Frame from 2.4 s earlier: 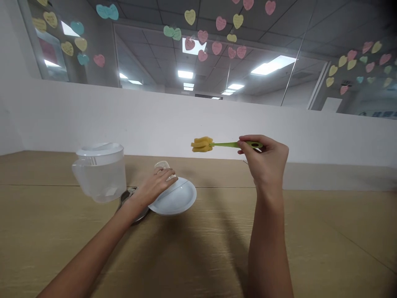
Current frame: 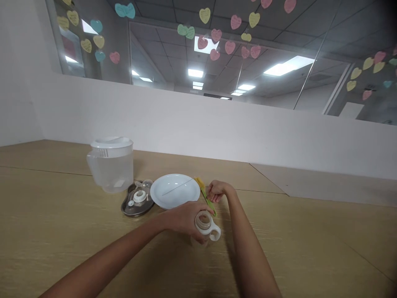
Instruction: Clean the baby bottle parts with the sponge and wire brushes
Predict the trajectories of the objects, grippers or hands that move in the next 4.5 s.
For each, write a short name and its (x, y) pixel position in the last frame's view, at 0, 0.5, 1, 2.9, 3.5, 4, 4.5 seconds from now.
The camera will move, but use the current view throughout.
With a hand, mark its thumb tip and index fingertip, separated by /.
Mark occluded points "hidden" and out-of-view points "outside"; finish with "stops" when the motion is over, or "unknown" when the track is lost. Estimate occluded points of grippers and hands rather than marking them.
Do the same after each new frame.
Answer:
thin wire brush: (178, 187) (178, 187) (178, 187) (178, 187) (178, 187) (179, 189) (199, 152)
bottle straw with round disc and weighted end: (133, 199) (133, 199) (133, 199) (152, 162) (167, 164) (170, 169) (170, 166)
left hand: (206, 247)/(216, 216) (200, 216)/(202, 178) (137, 184)/(136, 187) (151, 167)/(146, 171) (165, 167)/(166, 170) (169, 169)/(169, 174) (170, 167)/(173, 171)
right hand: (207, 198)/(209, 198) (210, 189)/(211, 187) (200, 175)/(197, 173) (194, 193)/(227, 224) (195, 180)/(193, 179) (196, 183)/(194, 182) (233, 150)/(233, 148)

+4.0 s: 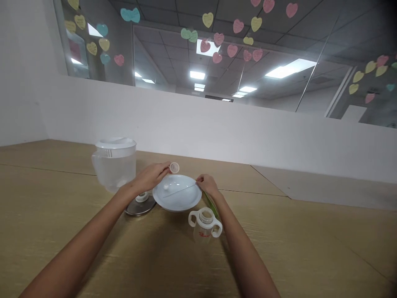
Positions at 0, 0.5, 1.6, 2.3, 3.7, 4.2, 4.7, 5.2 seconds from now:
thin wire brush: (182, 190) (209, 152) (209, 162) (211, 161) (209, 166) (204, 167) (201, 169) (206, 167)
bottle straw with round disc and weighted end: (174, 169) (173, 167) (182, 170) (183, 169) (187, 172) (187, 173) (188, 173) (190, 172)
left hand: (172, 169)/(171, 174) (173, 168)/(175, 171) (180, 171)/(182, 176) (179, 169)/(185, 175) (182, 175)/(184, 184) (182, 175)/(185, 183) (183, 176)/(185, 185) (185, 175)/(187, 182)
right hand: (197, 184)/(196, 183) (236, 151)/(236, 149) (221, 157)/(215, 158) (226, 155)/(228, 154) (217, 158)/(219, 158) (210, 161)/(212, 160) (198, 165)/(199, 165) (195, 168)/(195, 166)

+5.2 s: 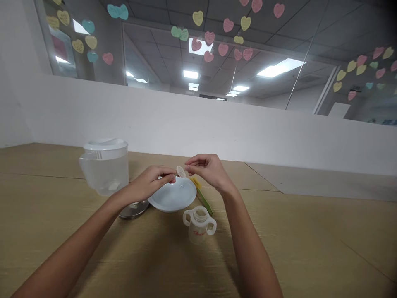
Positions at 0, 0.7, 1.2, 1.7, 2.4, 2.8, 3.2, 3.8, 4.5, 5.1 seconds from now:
thin wire brush: (193, 166) (201, 163) (255, 149) (246, 151) (239, 152) (237, 153) (230, 157) (195, 178) hidden hidden
bottle straw with round disc and weighted end: (181, 172) (178, 172) (176, 165) (175, 177) (171, 184) (171, 190) (176, 194) (181, 179) (181, 166) (195, 175)
left hand: (176, 175)/(179, 183) (172, 173)/(175, 179) (172, 168)/(175, 174) (173, 178)/(176, 182) (170, 185)/(172, 189) (166, 193)/(169, 195) (172, 196)/(174, 197) (179, 182)/(182, 184) (185, 174)/(183, 169) (200, 184)/(197, 179)
right hand: (186, 168)/(186, 166) (217, 156)/(220, 153) (282, 156)/(290, 157) (272, 156)/(279, 156) (264, 155)/(270, 154) (263, 155)/(268, 154) (252, 154)/(256, 153) (204, 171)/(204, 171) (197, 173)/(197, 169) (192, 178)/(186, 173)

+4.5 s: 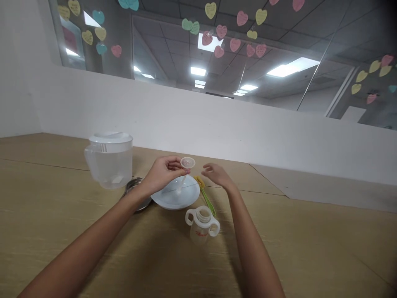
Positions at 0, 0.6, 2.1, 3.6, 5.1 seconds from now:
bottle straw with round disc and weighted end: (187, 164) (203, 174) (203, 213) stops
white screw collar ring: (138, 194) (138, 194) (138, 194) (178, 172) (179, 166)
clear silicone nipple: hidden hidden (142, 177) (178, 165) (185, 160)
left hand: (190, 172)/(188, 167) (207, 184)/(204, 178) (144, 179)/(144, 177) (179, 165)/(178, 144) (188, 174)/(188, 156)
right hand: (202, 171)/(202, 168) (199, 177)/(193, 171) (197, 210)/(196, 185) (173, 169)/(169, 162) (187, 158)/(186, 161)

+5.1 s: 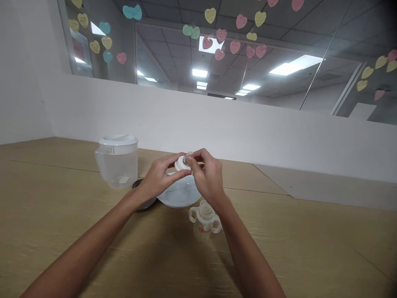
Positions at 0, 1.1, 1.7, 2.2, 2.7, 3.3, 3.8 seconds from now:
white screw collar ring: (182, 165) (181, 165) (182, 165) (190, 172) (208, 204) (206, 208) (205, 205)
clear silicone nipple: (187, 159) (185, 159) (186, 159) (194, 164) (209, 196) (207, 201) (207, 199)
left hand: (191, 172)/(191, 156) (188, 172)/(189, 156) (189, 167)/(190, 162) (192, 179)/(196, 160) (208, 227)/(215, 200) (207, 227)/(212, 201) (207, 225)/(210, 194)
right hand: (190, 157)/(189, 160) (188, 159)/(188, 162) (188, 159)/(188, 164) (195, 164)/(195, 160) (208, 194)/(213, 192) (207, 202)/(206, 196) (207, 199)/(211, 193)

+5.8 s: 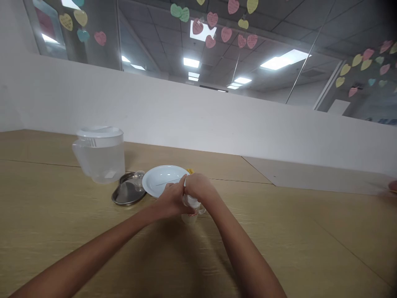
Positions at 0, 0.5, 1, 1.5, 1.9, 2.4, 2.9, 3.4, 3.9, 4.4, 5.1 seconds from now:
clear dome bottle cap: (139, 180) (152, 173) (163, 166) (175, 160) (196, 175) (194, 189) stops
left hand: (196, 214)/(194, 190) (173, 191)/(173, 162) (144, 180)/(147, 173) (173, 166)/(174, 150) (192, 190)/(187, 150) (195, 215)/(201, 184) (195, 215)/(198, 199) (195, 215)/(198, 197) (132, 136)/(121, 112) (107, 132)/(104, 128) (161, 163)/(161, 161)
right hand: (185, 197)/(186, 194) (186, 185)/(194, 191) (189, 167)/(196, 175) (185, 157)/(189, 153) (188, 178)/(188, 170) (192, 190)/(194, 190) (192, 193)/(192, 191) (192, 194)/(191, 192) (199, 170)/(203, 159) (197, 180)/(201, 179) (195, 188)/(197, 189)

